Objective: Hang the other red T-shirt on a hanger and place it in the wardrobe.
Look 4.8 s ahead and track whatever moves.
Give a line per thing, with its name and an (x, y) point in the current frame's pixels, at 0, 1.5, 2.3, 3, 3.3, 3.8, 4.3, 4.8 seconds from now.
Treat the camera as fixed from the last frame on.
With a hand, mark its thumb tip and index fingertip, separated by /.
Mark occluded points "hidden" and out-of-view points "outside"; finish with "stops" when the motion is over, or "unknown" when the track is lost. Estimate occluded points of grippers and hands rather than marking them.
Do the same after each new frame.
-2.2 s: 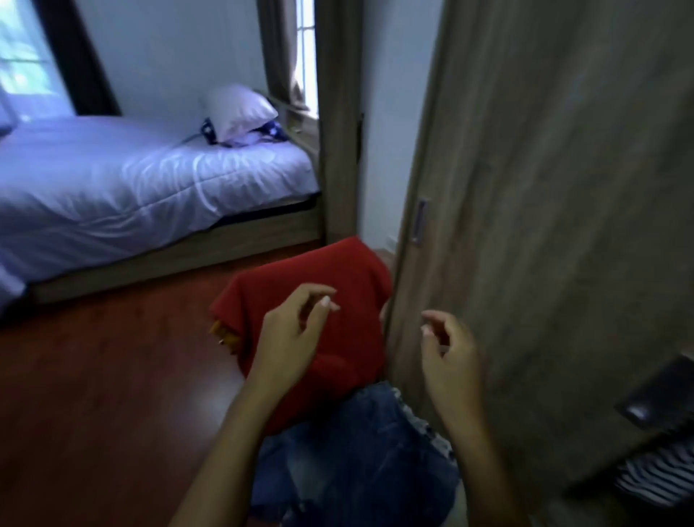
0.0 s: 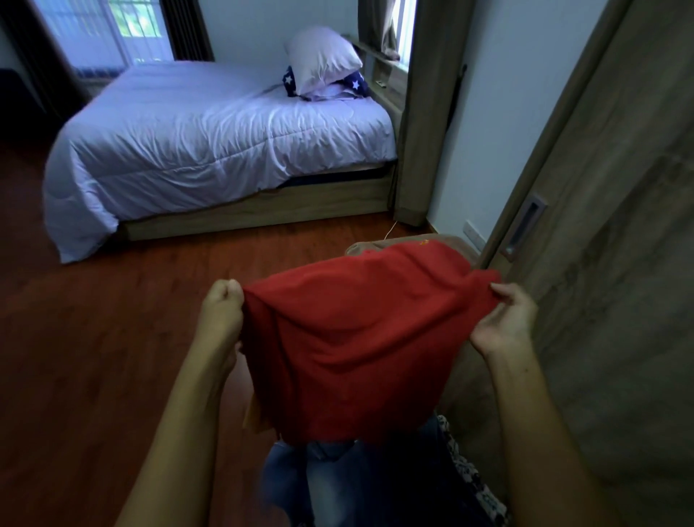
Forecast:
red polo shirt with white trim: (358, 337) (350, 337) (360, 340) (379, 329) (365, 326) (370, 326) (408, 349) outside
left hand: (234, 277)/(245, 295) (298, 287)/(299, 263) (358, 273)/(353, 253) (391, 237)/(380, 225) (308, 187)/(302, 174) (317, 129)/(317, 115) (307, 29)/(311, 13) (479, 289)/(432, 312)
right hand: (483, 276)/(487, 278) (387, 226)/(385, 237) (426, 245)/(431, 238) (474, 223)/(473, 211) (460, 218)/(479, 205) (528, 143)/(511, 146) outside outside

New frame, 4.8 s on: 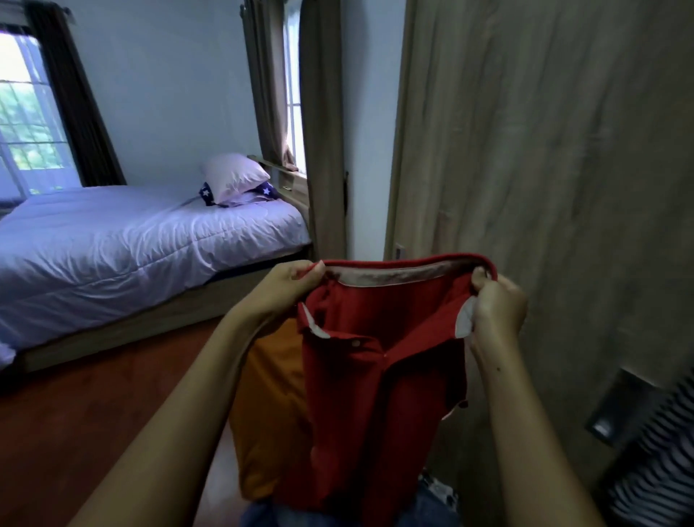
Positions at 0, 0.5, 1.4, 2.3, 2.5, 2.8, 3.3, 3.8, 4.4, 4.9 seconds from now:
red polo shirt with white trim: (374, 402) (570, 470) outside outside outside outside (530, 495) (409, 475) (390, 469) (406, 443)
green plastic hanger: hidden hidden hidden hidden hidden hidden outside (569, 392) (475, 358) (452, 331)
left hand: (335, 264)/(326, 289) (607, 218)/(599, 248) outside outside outside outside (607, 244)/(579, 277) (440, 299)/(422, 310) (405, 296)/(389, 309) (415, 286)/(396, 273)
right hand: (476, 269)/(472, 274) outside unknown

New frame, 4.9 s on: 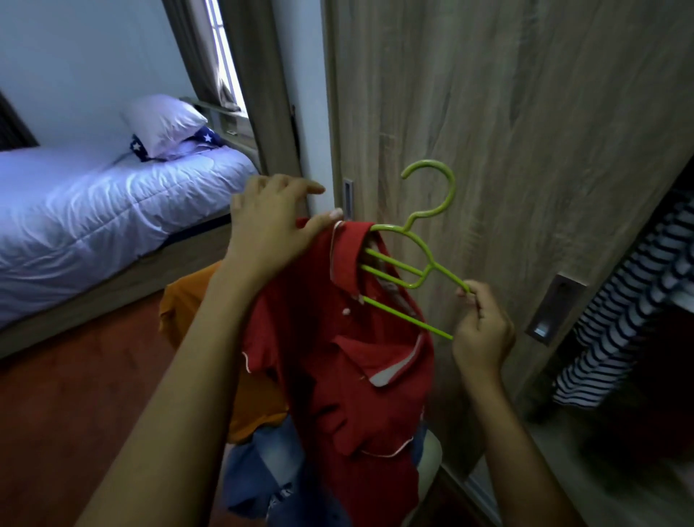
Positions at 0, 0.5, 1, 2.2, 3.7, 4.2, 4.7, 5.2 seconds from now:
red polo shirt with white trim: (347, 375) (315, 388) (312, 398) (344, 376) (346, 368) (353, 367) (349, 361) (339, 353)
green plastic hanger: (396, 261) (349, 237) (318, 249) (309, 259) (322, 247) (339, 234) (347, 224) (364, 208)
left hand: (342, 216)/(327, 206) (294, 229)/(286, 233) (249, 253)/(248, 257) (267, 255)/(264, 272) (273, 234)/(278, 236) (248, 231)/(257, 232) (198, 252)/(205, 247) (133, 253)/(146, 257)
right hand: (474, 295)/(462, 284) (416, 300)/(417, 297) (389, 315)/(385, 317) (434, 266)/(406, 240) (412, 244)/(402, 236) (414, 225)/(407, 227) (424, 218)/(418, 221) (436, 211)/(430, 213)

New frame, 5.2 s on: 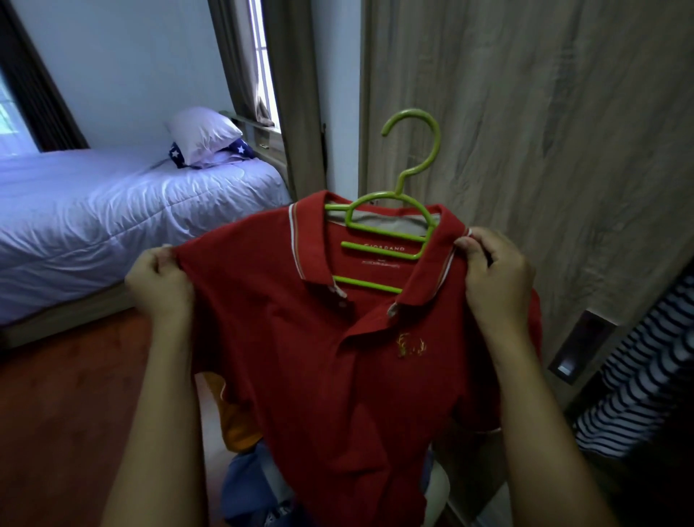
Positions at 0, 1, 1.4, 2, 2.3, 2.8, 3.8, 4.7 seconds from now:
red polo shirt with white trim: (352, 369) (334, 369) (322, 306) (362, 284) (565, 408) hidden outside outside
green plastic hanger: (388, 226) (327, 216) (315, 111) (365, 103) (572, 168) hidden hidden hidden
left hand: (165, 252)/(176, 257) (241, 221)/(246, 227) (204, 91)/(214, 101) (264, 103)/(272, 113) (438, 143)/(442, 155) outside outside outside
right hand: (461, 235)/(455, 236) (440, 233)/(434, 224) (444, 127)/(448, 128) (517, 148)/(506, 155) outside unknown

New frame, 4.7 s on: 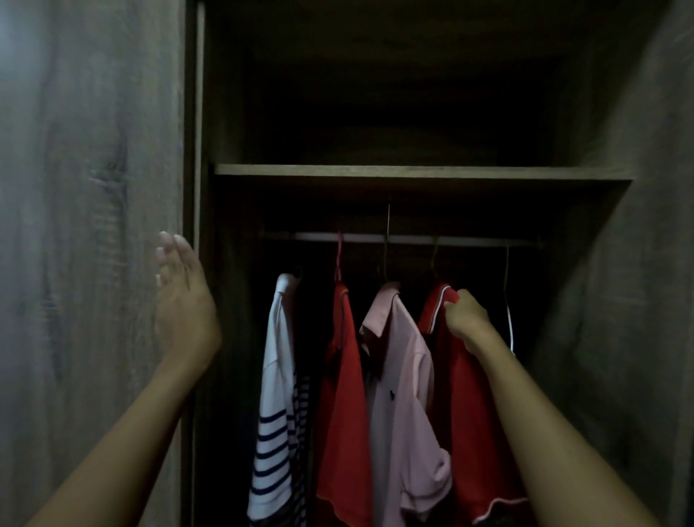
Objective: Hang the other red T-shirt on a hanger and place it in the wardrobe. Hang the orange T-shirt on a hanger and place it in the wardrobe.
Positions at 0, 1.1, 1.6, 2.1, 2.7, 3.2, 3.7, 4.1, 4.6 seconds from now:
left hand: (187, 306)/(174, 242) outside unknown
right hand: (449, 302)/(451, 302) outside/(139, 525) outside outside outside outside outside outside outside

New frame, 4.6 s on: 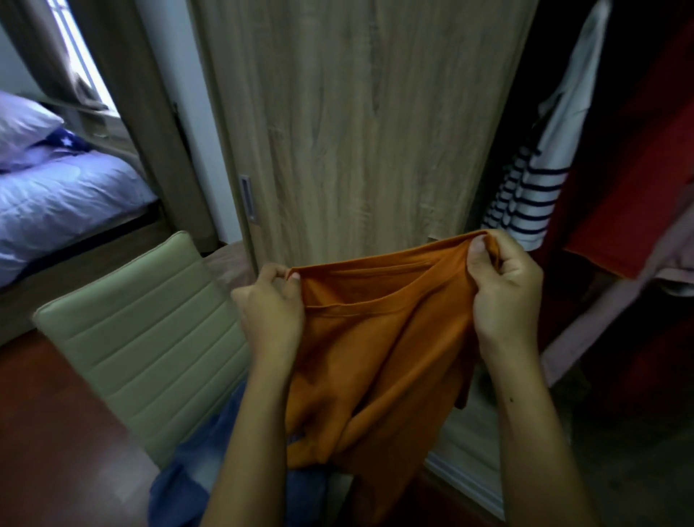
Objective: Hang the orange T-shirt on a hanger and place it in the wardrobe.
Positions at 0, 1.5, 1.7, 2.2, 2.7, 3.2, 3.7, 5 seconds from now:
orange T-shirt: (380, 359) outside outside outside (606, 316) (425, 320) (385, 319) (422, 314)
white wire hanger: hidden outside outside outside outside (576, 247) (509, 263) (516, 237)
left hand: (290, 267)/(290, 272) outside outside outside (662, 122)/(661, 146) (457, 153)/(450, 173) (407, 168)/(396, 178) (471, 199)/(439, 196)
right hand: (478, 234)/(465, 256) outside outside outside outside (621, 321)/(613, 319) (592, 324)/(566, 323) (598, 285)/(582, 286)

